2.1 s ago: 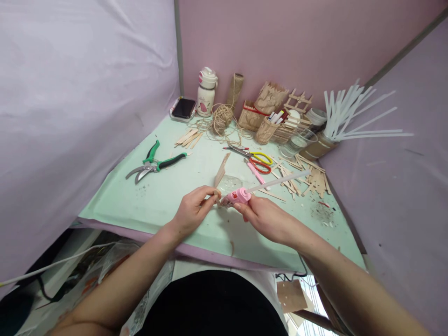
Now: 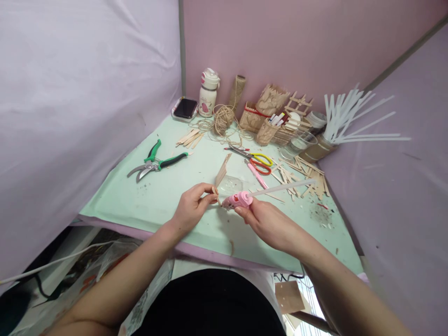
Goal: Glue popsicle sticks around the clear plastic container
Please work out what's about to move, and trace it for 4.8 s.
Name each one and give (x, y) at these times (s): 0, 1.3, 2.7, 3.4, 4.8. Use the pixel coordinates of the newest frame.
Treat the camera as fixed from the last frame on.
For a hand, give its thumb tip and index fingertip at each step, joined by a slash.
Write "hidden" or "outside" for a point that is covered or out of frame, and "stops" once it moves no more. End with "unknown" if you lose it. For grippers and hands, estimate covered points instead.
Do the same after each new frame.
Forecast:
right hand: (236, 205)/(239, 214) (238, 204)/(238, 211) (237, 206)/(238, 213) (241, 203)/(235, 206) (243, 200)/(241, 212)

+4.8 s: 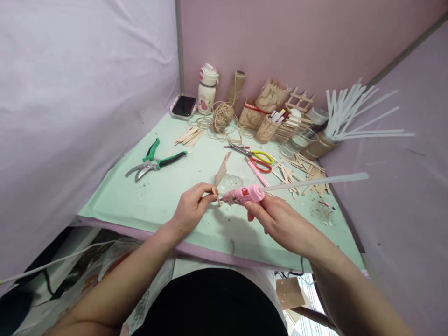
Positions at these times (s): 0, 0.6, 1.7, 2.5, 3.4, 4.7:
right hand: (244, 199)/(242, 211) (242, 200)/(239, 209) (236, 204)/(235, 209) (245, 199)/(248, 218) (242, 198)/(242, 213) (240, 203)/(235, 210)

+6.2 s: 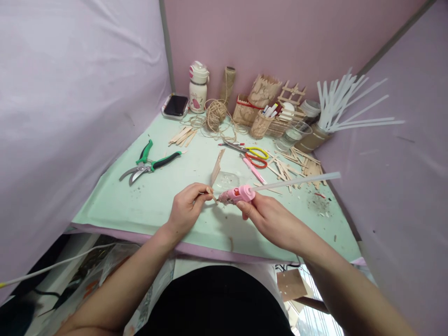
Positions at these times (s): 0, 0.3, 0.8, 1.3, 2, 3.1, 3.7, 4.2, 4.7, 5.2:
pink hot glue gun: (239, 194) (238, 195) (239, 195) (238, 195) (238, 195) (243, 194) (261, 199) (255, 201) (256, 199) (276, 205)
wooden popsicle stick: (213, 196) (213, 196) (213, 196) (213, 195) (212, 196) (212, 197) (211, 207) (211, 206) (207, 206) (203, 192)
left hand: (208, 192)/(212, 196) (208, 192)/(213, 196) (209, 193)/(212, 195) (209, 193)/(213, 196) (210, 193)/(213, 195) (206, 194)/(210, 197) (203, 195)/(202, 198) (203, 199)/(203, 200) (196, 197)/(195, 199) (195, 187)/(194, 188)
right hand: (237, 199)/(231, 202) (236, 200)/(230, 202) (237, 200)/(233, 205) (234, 200)/(230, 202) (236, 201)/(230, 203) (241, 198)/(233, 201) (244, 212)/(239, 210) (234, 215)/(232, 214) (237, 214)/(241, 219) (258, 211)/(256, 221)

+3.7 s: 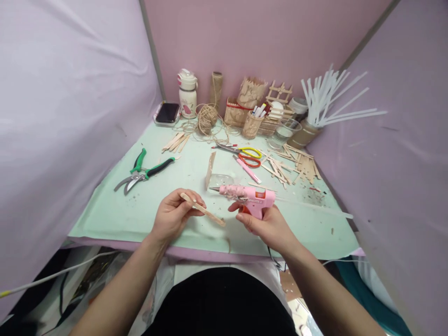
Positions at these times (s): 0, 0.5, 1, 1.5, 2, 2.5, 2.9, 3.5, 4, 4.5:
pink hot glue gun: (252, 199) (246, 201) (247, 199) (267, 203) (264, 210) (237, 213) (241, 213) (239, 211) (241, 210) (247, 209)
wooden popsicle stick: (203, 210) (203, 209) (199, 209) (195, 196) (194, 194) (190, 196) (194, 197) stops
left hand: (194, 199)/(194, 202) (194, 203)/(194, 204) (187, 202)/(186, 204) (187, 192)/(186, 193) (185, 190)/(186, 191) (179, 191)/(181, 191) (190, 196)/(190, 194) (194, 200)/(194, 197) stops
right hand: (236, 213)/(231, 211) (225, 216)/(225, 215) (230, 215)/(233, 220) (249, 211)/(250, 220) (249, 218)/(245, 215) (226, 220)/(220, 205) (232, 220)/(226, 217) (231, 218)/(228, 223) (235, 215)/(231, 222) (241, 214)/(237, 218)

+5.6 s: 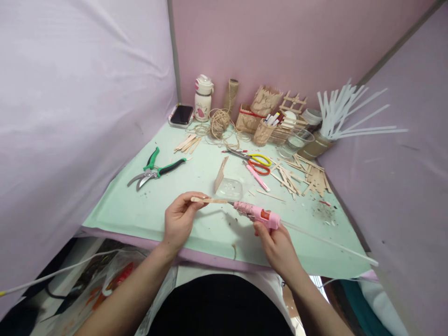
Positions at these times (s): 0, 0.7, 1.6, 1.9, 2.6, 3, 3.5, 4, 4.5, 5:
pink hot glue gun: (260, 216) (324, 227) (263, 213) (263, 213) (263, 212) (263, 209) (263, 208) (310, 221) (305, 225) (308, 228)
wooden popsicle stick: (209, 200) (211, 193) (216, 220) (214, 220) (216, 220) (216, 221) (217, 222) (207, 199) (213, 191) (219, 185)
left hand: (202, 200)/(202, 198) (206, 195)/(209, 192) (207, 231)/(222, 225) (205, 231)/(221, 225) (207, 232)/(222, 226) (207, 232)/(222, 227) (208, 234)/(222, 228) (204, 197)/(208, 196) (211, 188)/(214, 187) (219, 186)/(223, 181)
right hand: (254, 218)/(248, 225) (316, 229)/(305, 212) (261, 213)/(259, 237) (260, 212)/(260, 236) (259, 211)/(262, 237) (260, 207)/(262, 232) (258, 207)/(262, 231) (307, 228)/(311, 241) (304, 232)/(312, 231) (248, 198)/(246, 188)

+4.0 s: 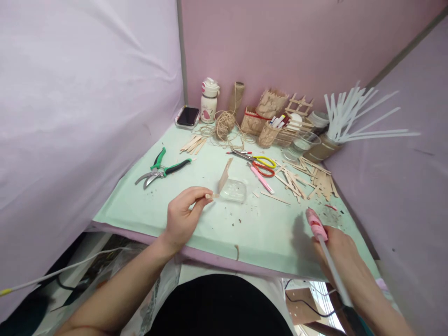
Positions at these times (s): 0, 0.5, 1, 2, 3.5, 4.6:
wooden popsicle stick: (211, 199) (218, 191) (224, 185) (227, 185) (224, 188) (225, 188)
left hand: (209, 197)/(213, 196) (216, 188)/(219, 187) (223, 186)/(227, 181) (226, 186)/(227, 183) (219, 193)/(219, 194) (219, 191)/(220, 194)
right hand: (312, 231)/(316, 245) (309, 236)/(318, 235) (253, 198)/(251, 189) (232, 186)/(229, 187) (231, 183)/(231, 186) (231, 182)/(231, 185)

